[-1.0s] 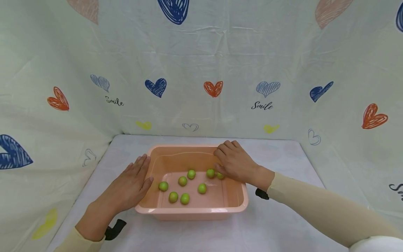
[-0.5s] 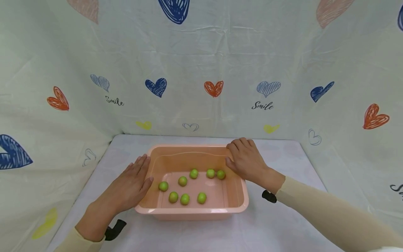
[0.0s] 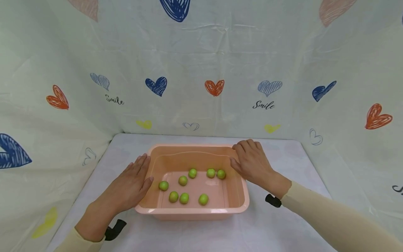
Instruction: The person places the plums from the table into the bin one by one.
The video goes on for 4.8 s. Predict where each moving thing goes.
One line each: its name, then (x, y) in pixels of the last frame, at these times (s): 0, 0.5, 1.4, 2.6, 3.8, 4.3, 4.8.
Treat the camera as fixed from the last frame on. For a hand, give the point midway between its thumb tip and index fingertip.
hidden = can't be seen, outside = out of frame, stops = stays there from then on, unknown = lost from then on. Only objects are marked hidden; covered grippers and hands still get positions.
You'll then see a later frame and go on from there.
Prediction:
green plum: hidden hidden hidden (220, 155) hidden hidden (238, 146)
left hand: (147, 170) (147, 170) (144, 170) (122, 172) stops
right hand: (233, 154) (234, 156) (243, 155) (236, 156) (218, 156) (221, 155) (242, 145)

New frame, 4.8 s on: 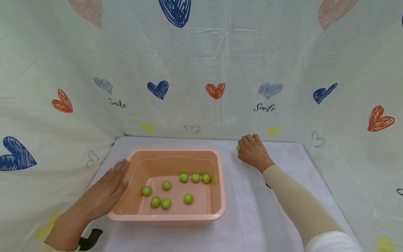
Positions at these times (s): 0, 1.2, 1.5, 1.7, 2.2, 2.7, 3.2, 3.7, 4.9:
green plum: (239, 148) (243, 138) (234, 135) (225, 139) (204, 148) (182, 162) (182, 172) (184, 179) (184, 179)
right hand: (243, 148) (246, 137) (237, 134) (228, 138) (206, 147) (184, 161) (183, 174) (192, 154) (241, 159)

